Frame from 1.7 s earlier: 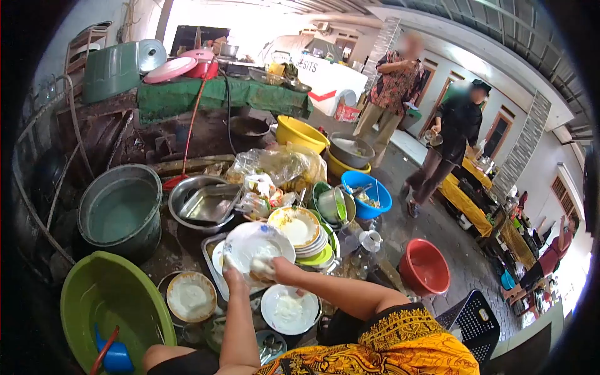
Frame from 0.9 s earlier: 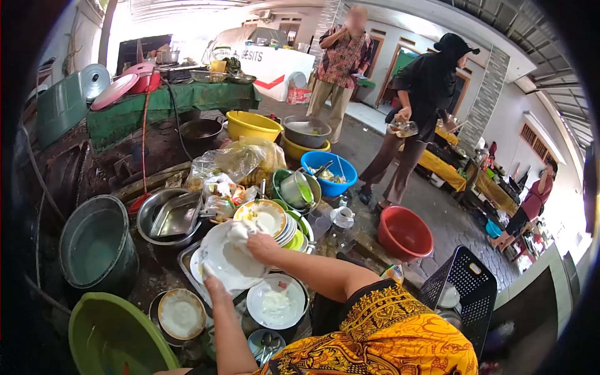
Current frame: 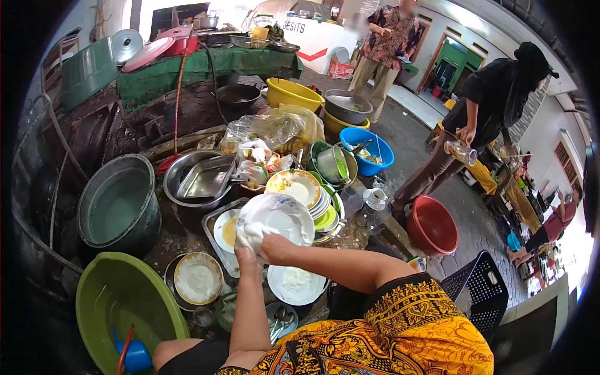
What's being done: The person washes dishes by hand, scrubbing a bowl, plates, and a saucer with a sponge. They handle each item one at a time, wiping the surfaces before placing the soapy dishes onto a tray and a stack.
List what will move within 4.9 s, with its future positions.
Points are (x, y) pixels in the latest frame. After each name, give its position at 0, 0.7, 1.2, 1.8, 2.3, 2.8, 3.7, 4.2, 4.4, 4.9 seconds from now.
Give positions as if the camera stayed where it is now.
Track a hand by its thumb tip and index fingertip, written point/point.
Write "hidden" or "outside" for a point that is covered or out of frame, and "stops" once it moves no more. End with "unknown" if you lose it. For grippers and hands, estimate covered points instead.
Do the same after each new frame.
white bowl with blue flowers: (276, 225) (267, 224) (282, 223) (272, 223) (281, 227) (266, 223) (247, 204) stops
soapy sponge: (257, 237) (252, 244) (255, 230) (254, 238) (259, 215) (301, 181) (280, 220) (278, 233) (283, 220) (287, 216)
left hand: (241, 230)/(247, 222) (230, 233)/(240, 222) (237, 228)/(248, 219) (230, 230)/(240, 221) (239, 225)/(246, 216) (232, 229)/(239, 219) (230, 228)/(224, 219) (229, 226)/(218, 216) stops
right hand: (265, 255)/(264, 246) (259, 256)/(253, 250) (264, 242)/(255, 227) (260, 249)/(256, 236) (270, 228)/(262, 214) (298, 175)/(285, 177) (273, 214)/(276, 213) (272, 223)/(273, 219) (276, 214)/(276, 207) (278, 214)/(280, 210)

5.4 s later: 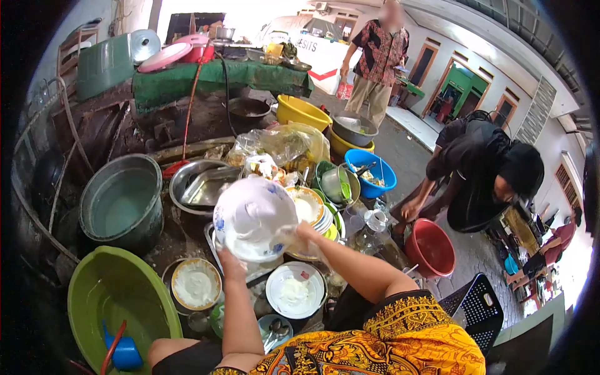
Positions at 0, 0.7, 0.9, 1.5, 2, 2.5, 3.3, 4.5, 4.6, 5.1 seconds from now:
white bowl with blue flowers: (255, 219) (252, 221) (273, 227) (266, 226) (267, 240) (268, 250) (197, 284) stops
soapy sponge: (289, 237) (291, 229) (289, 227) (283, 222) (280, 219) (262, 234) (302, 245) (320, 232) (319, 232) (323, 237)
white plate with red motif: (225, 241) (225, 241) (225, 241) (225, 241) (225, 241) (225, 241) (225, 241) (233, 229) stops
left hand: (227, 235)/(224, 225) (239, 241)/(233, 231) (259, 242)/(256, 232) (252, 241)/(251, 228) (239, 237)/(246, 231) (233, 247)/(238, 242) (202, 295)/(202, 293) (231, 253)/(231, 252) (235, 256)/(236, 254) (234, 260)/(234, 264)
right hand: (282, 233)/(281, 223) (285, 211)/(272, 217) (287, 218)/(274, 222) (282, 223)/(272, 227) (278, 237)/(285, 230) (259, 255)/(262, 251) (307, 251)/(294, 236) (324, 236)/(313, 224) (324, 239)/(312, 225) (327, 243)/(315, 230)

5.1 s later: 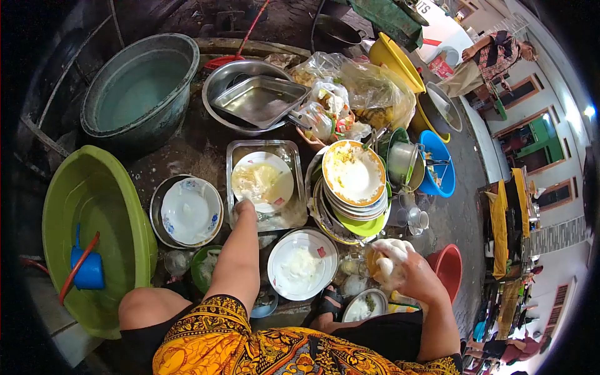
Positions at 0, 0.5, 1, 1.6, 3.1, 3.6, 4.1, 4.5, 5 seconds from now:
soapy sponge: (385, 262) (388, 262) (355, 231) (263, 214) (266, 218) (276, 210) (301, 199) (313, 197) (279, 227)
white plate with red motif: (262, 182) (262, 181) (282, 201) (289, 282) (305, 278) (304, 258) (313, 261) (244, 229) (249, 232)
left hand: (249, 198)/(248, 200) (244, 184)/(240, 172) (226, 169)/(232, 162) (229, 201)/(242, 191) (251, 198)/(265, 196) (250, 198)/(261, 191) (253, 199)/(269, 193) (215, 186)/(231, 176) (220, 186)/(232, 177)
right hand: (385, 273)/(381, 247) (389, 270)/(385, 249) (345, 246)/(362, 235) (277, 233)/(275, 225) (271, 243)/(275, 235) (279, 237)/(284, 230) (292, 227)/(295, 218) (306, 225)/(302, 214) (287, 238)/(281, 221)

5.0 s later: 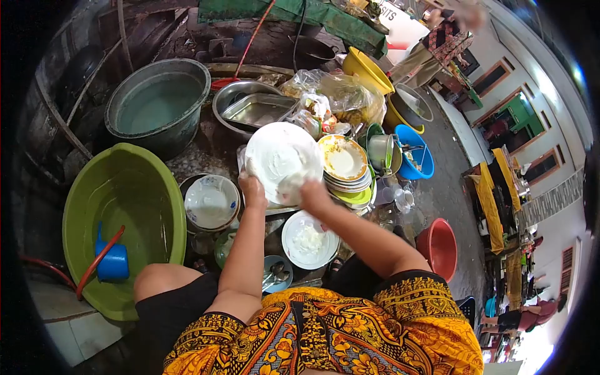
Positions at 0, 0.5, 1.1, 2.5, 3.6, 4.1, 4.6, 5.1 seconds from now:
soapy sponge: (292, 188) (284, 195) (293, 202) (286, 192) (284, 195) (277, 181) (265, 191) (305, 150)
white plate with red motif: (284, 162) (291, 168) (301, 173) (314, 181) (306, 177) (296, 166) (288, 167) (286, 173)
left hand: (250, 159)/(256, 156) (258, 163)/(265, 159) (268, 166)/(272, 161) (279, 171)/(294, 169) (273, 168)/(285, 169) (254, 164)/(272, 156) (264, 169)/(283, 162) (266, 172)/(281, 166)
right hand: (299, 197)/(294, 184) (293, 204)/(284, 189) (302, 208)/(294, 202) (294, 207)/(296, 203) (296, 207)/(295, 199) (292, 191)/(293, 183) (280, 199)/(282, 191) (305, 172)/(305, 156)

